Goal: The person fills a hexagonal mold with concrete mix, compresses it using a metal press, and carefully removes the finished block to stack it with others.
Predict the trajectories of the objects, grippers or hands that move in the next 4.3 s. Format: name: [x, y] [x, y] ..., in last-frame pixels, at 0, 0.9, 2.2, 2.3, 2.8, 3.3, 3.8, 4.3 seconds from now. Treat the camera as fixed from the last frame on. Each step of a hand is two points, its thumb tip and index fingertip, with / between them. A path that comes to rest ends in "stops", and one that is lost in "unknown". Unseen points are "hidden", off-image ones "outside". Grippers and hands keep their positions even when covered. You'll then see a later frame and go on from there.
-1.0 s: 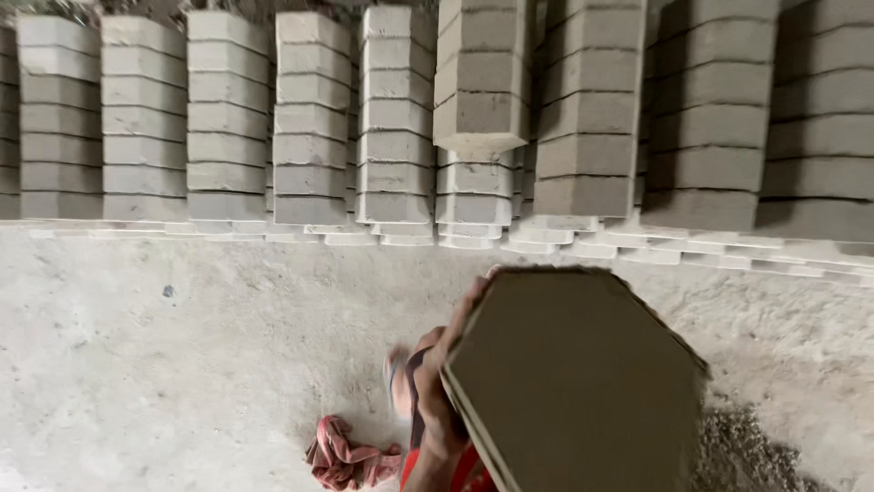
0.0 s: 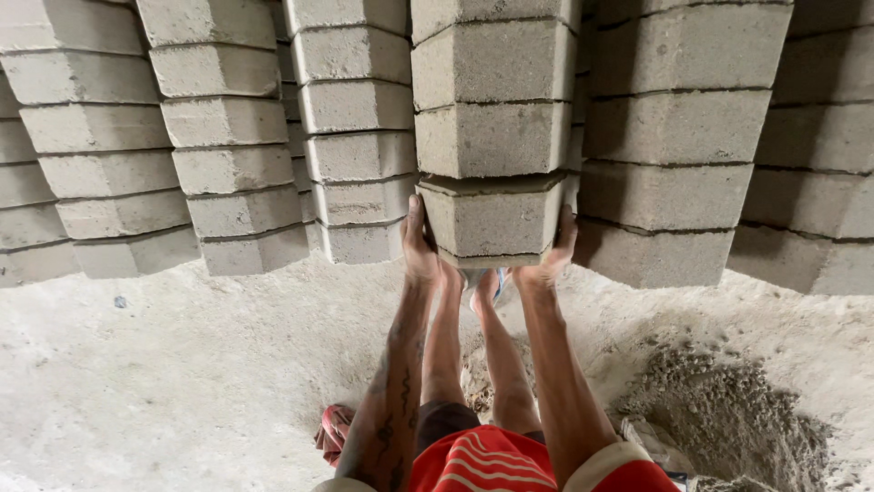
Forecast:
hexagonal concrete block: [492, 219] [489, 209] [488, 184] stops
dark hexagonal base plate: [492, 261] [488, 248] [487, 219] [486, 218] [470, 408] [478, 476] outside outside
left hand: [415, 196]/[431, 202] [419, 185]/[427, 172] [407, 213]/[420, 205] [411, 217]/[424, 207] [402, 374]/[409, 353] outside/[445, 443] outside outside
right hand: [559, 205]/[554, 194] [557, 204]/[555, 178] [565, 203]/[540, 189] [560, 209]/[537, 196] [536, 381]/[520, 367] [556, 474]/[535, 448] outside outside

